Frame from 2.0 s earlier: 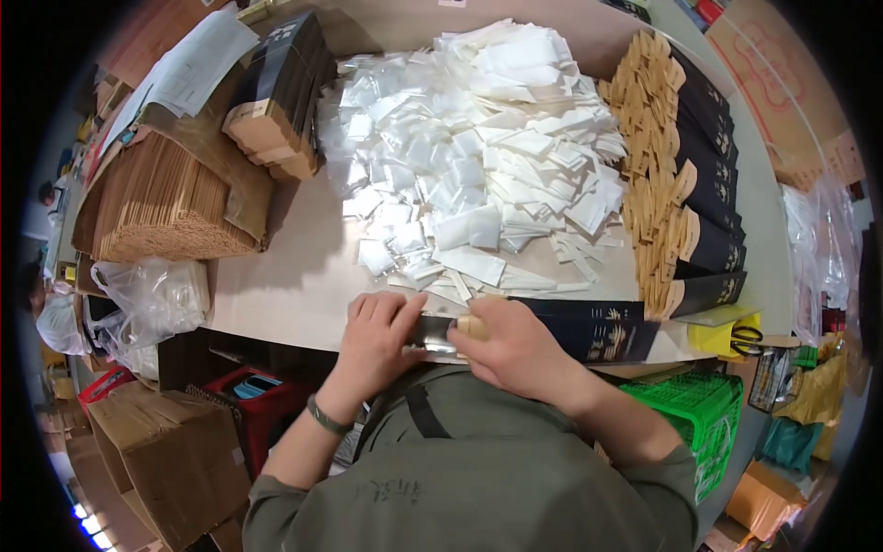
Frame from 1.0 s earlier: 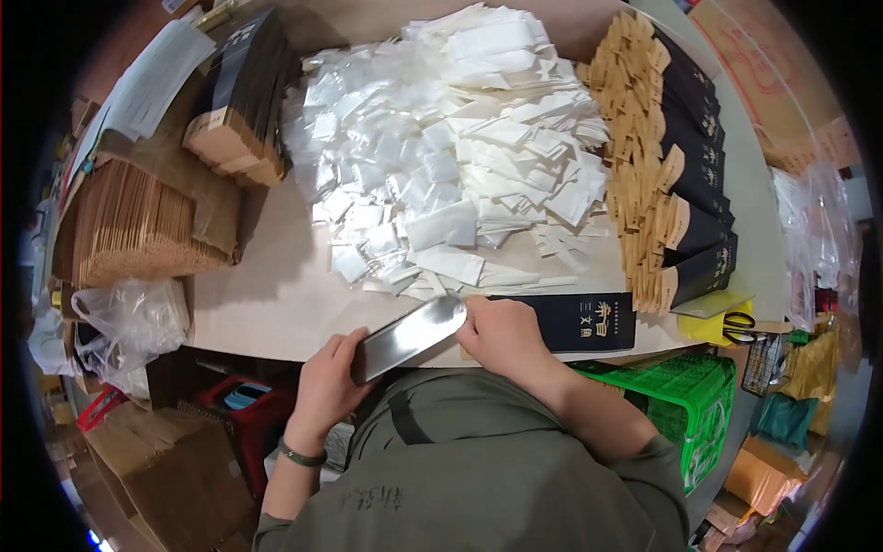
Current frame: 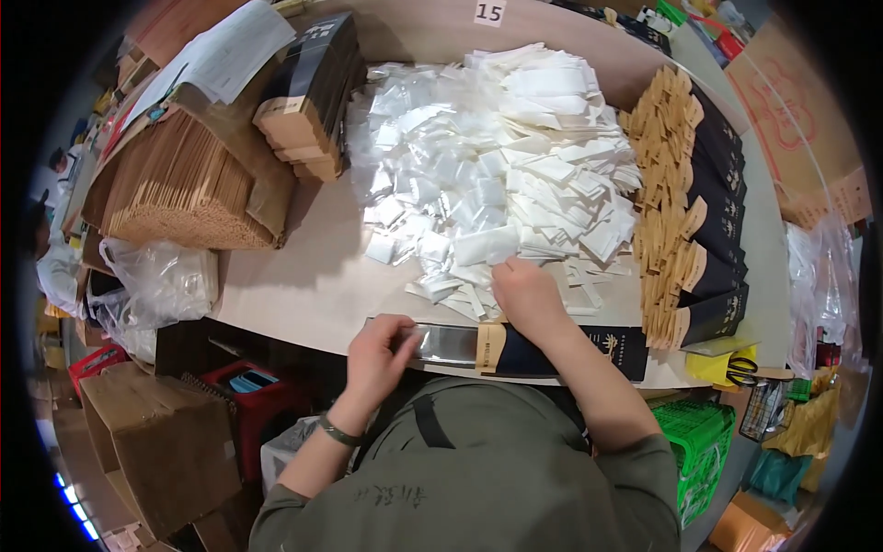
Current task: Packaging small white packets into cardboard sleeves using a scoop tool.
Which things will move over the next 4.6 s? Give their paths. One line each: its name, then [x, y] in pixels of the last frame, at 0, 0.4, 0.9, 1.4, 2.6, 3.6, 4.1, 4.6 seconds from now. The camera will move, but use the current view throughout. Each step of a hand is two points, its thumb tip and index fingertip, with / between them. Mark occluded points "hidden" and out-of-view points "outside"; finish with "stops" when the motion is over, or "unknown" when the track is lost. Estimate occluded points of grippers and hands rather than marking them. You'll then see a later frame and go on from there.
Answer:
pair of wooden chopsticks: hidden hidden hidden [393, 332] [434, 326] [457, 336] stops
white napkin packet: [486, 247] [434, 304] [411, 335] [428, 342] hidden hidden hidden hidden
left hand: [413, 334]/[405, 320] [207, 176]/[197, 170] [194, 162]/[193, 153] [333, 337]/[334, 331] [394, 318]/[391, 315] [303, 391]/[311, 395] [182, 216]/[180, 214] [179, 168]/[180, 163]
right hand: [495, 287]/[503, 286] [463, 323]/[471, 319] [439, 345]/[434, 325] [486, 373]/[489, 348] [481, 366]/[487, 339] [497, 359]/[509, 339] stops

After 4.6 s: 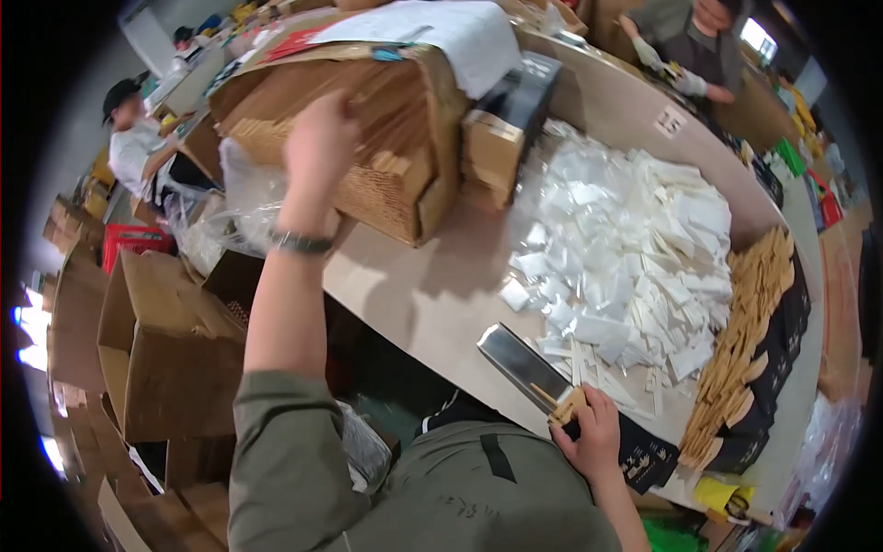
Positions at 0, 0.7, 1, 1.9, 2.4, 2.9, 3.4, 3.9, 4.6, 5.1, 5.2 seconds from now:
metal scoop: [524, 366] [524, 366] [524, 366] [569, 349] [577, 378] [555, 406] [544, 393] stops
white napkin packet: hidden [599, 328] [599, 328] [599, 328] [599, 328] [599, 328] [599, 328] [599, 323] [524, 389] [537, 382] [537, 382]
small clear packet: hidden hidden hidden hidden hidden hidden [501, 279] [515, 385] hidden hidden hidden
left hand: [348, 118]/[348, 113] [461, 346]/[466, 345] [534, 395]/[541, 388] [500, 381]/[502, 357] [506, 410]/[512, 380] [491, 403]/[523, 366] [498, 289]/[500, 277] [508, 380]/[515, 364] [501, 374]/[500, 340] [364, 121]/[357, 109] [354, 119]/[350, 107]
right hand: [556, 427]/[577, 412] [554, 423]/[571, 410] [537, 423]/[555, 406] [670, 395]/[680, 400] [563, 423]/[581, 423] [548, 406]/[553, 411] [588, 371]/[595, 372] [609, 328]/[614, 321] [533, 382]/[540, 372] [577, 370]/[587, 372] [551, 385]/[561, 382]

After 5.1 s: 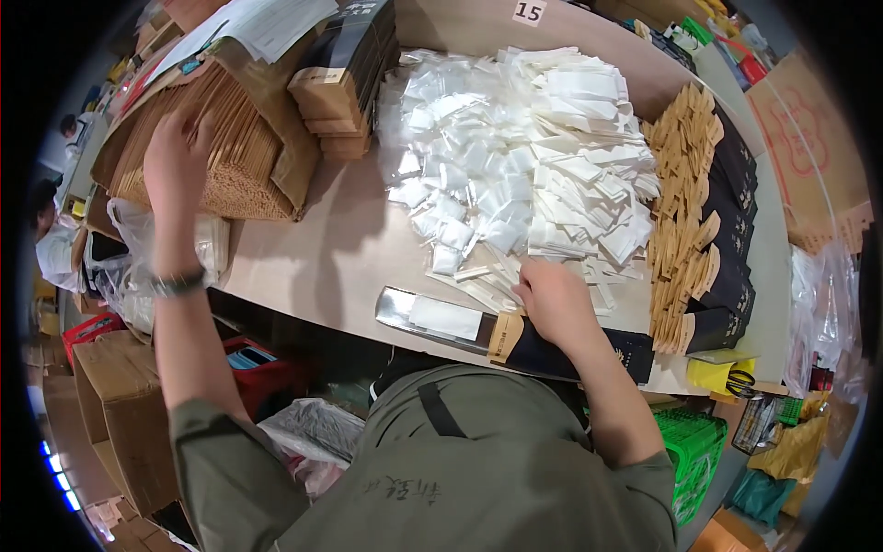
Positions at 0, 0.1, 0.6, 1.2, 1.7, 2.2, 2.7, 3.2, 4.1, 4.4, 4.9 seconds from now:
black and tan cardboard sleeve: [566, 352] [566, 352] [566, 352] [583, 354] [581, 354] [576, 349] [580, 346] [587, 352] [578, 352] stops
pair of wooden chopsticks: hidden hidden hidden [398, 312] [458, 322] [423, 317] [444, 319] [444, 319] [444, 319] [447, 331] [463, 327]
wooden chopstick: hidden hidden hidden hidden hidden hidden hidden hidden [417, 309] [446, 324] [460, 296]
left hand: [213, 126]/[207, 118] [211, 127]/[207, 118] [188, 132]/[189, 121] [338, 300]/[339, 297] [428, 310]/[425, 303] [340, 303]/[336, 301] [297, 377]/[302, 377] [184, 233]/[187, 228] [348, 293]/[353, 287] [408, 311]/[409, 303] [455, 320]/[436, 291]
right hand: [506, 289]/[519, 289] [481, 312]/[492, 307] [474, 348]/[483, 329] [499, 363]/[504, 337] [493, 358]/[503, 333] [497, 361]/[511, 342] [511, 356]/[526, 340] [514, 359]/[531, 341] [498, 361]/[512, 343] [494, 362]/[511, 345] [494, 359]/[503, 334]

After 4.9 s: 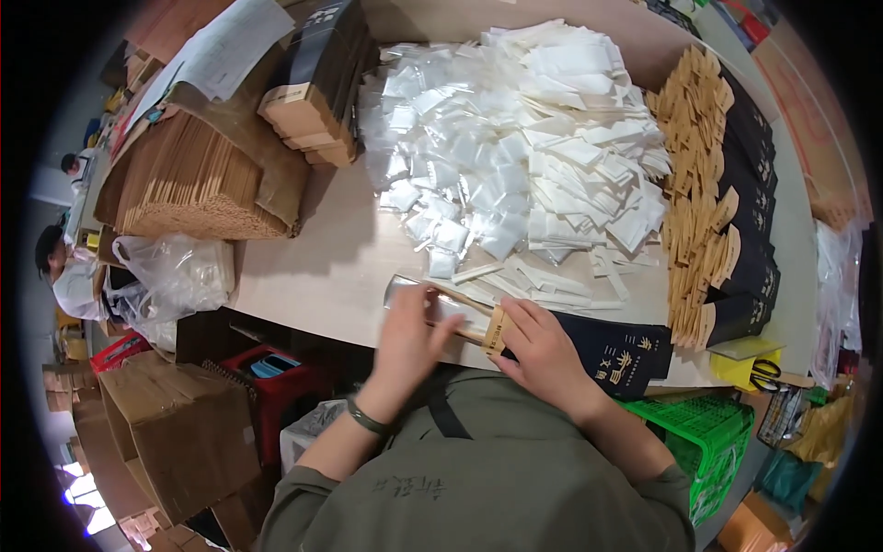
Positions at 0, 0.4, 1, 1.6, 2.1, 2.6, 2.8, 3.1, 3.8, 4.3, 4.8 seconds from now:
metal scoop: [444, 306] [444, 306] [438, 263] [489, 321] [450, 326] stops
small clear packet: hidden hidden hidden hidden hidden [426, 255] [455, 334] [447, 330] stops
bunch of white napkin packets: hidden hidden hidden [569, 59] [569, 59] [569, 59] [569, 59] [549, 64] [556, 95] [546, 187] [551, 180]
left hand: [457, 323]/[435, 295] [511, 336]/[494, 300] [422, 324]/[412, 305] [441, 353]/[435, 313] [480, 291]/[468, 249] [427, 265]/[424, 263] [434, 331]/[433, 320] [480, 233]/[482, 196] [539, 136]/[518, 89] [513, 281]/[504, 220] [526, 241]/[515, 194]
right hand: [499, 360]/[506, 335] [508, 354]/[504, 326] [644, 256]/[654, 252] [514, 332]/[534, 335] [501, 291]/[512, 286] [555, 244]/[557, 237] [564, 125]/[571, 123] [564, 97]/[564, 93] [567, 94]/[573, 97] [563, 242]/[566, 242] [560, 302]/[565, 296]

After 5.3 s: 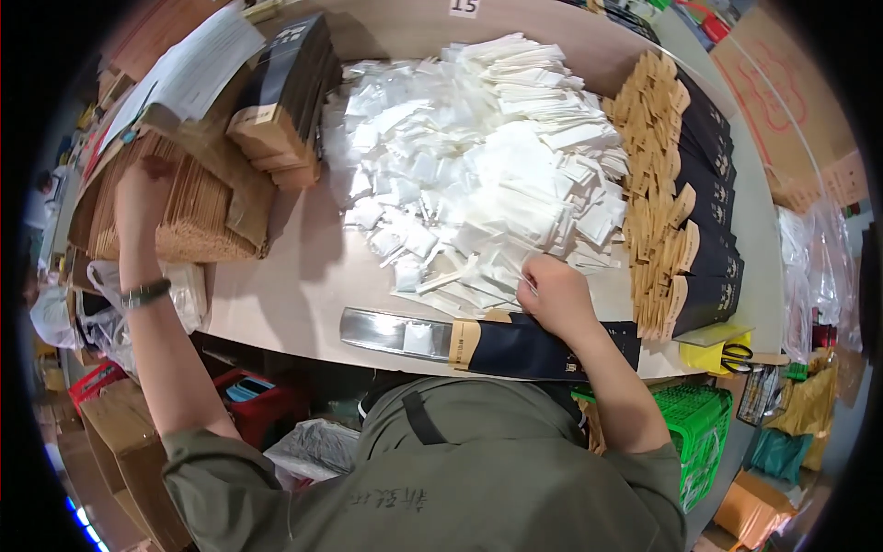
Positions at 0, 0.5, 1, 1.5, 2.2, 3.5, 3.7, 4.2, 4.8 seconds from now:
metal scoop: [397, 334] [397, 334] [397, 334] [397, 334] [391, 341] [427, 341] [449, 332] [438, 331] [415, 350]
black and tan cardboard sleeve: hidden hidden hidden hidden hidden [571, 345] [564, 346] [566, 345] [549, 355]
left hand: [165, 159]/[165, 155] [172, 170]/[166, 163] [159, 181]/[159, 167] [370, 340]/[368, 334] [394, 343]/[395, 308] [396, 378]/[390, 323] [431, 392]/[431, 354] [398, 365]/[396, 325] [422, 250]/[432, 223]
right hand: [522, 282]/[528, 280] [434, 338]/[442, 342] [479, 348]/[484, 336] [474, 370]/[477, 347] [449, 362]/[454, 354] [479, 342]/[492, 340] [506, 366]/[508, 338] [480, 345]/[496, 345] [568, 281]/[580, 289]

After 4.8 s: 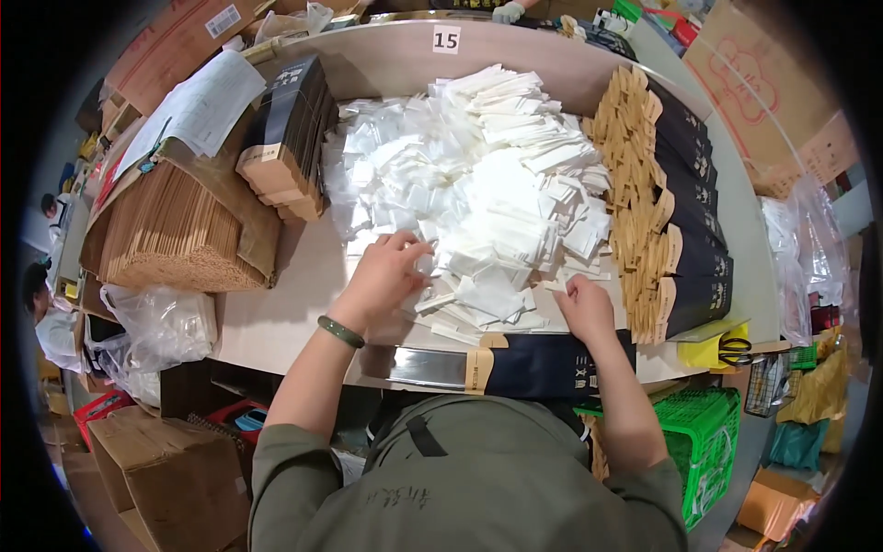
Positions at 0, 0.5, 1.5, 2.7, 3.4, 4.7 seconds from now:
metal scoop: [417, 366] [417, 366] [417, 366] [417, 366] [529, 394] [415, 369]
white napkin packet: hidden [493, 283] [409, 359] hidden hidden hidden
small clear packet: [421, 262] [415, 365] [375, 359] hidden hidden hidden
left hand: [417, 276]/[425, 250] [409, 368]/[409, 350] [171, 223]/[168, 219] [457, 380]/[449, 345] [478, 426]/[477, 397] [393, 296]/[384, 280]
right hand: [558, 294]/[571, 301] [503, 308]/[504, 303] [431, 367]/[439, 360] [474, 390]/[465, 361] [514, 382]/[508, 352] [575, 292]/[582, 291]

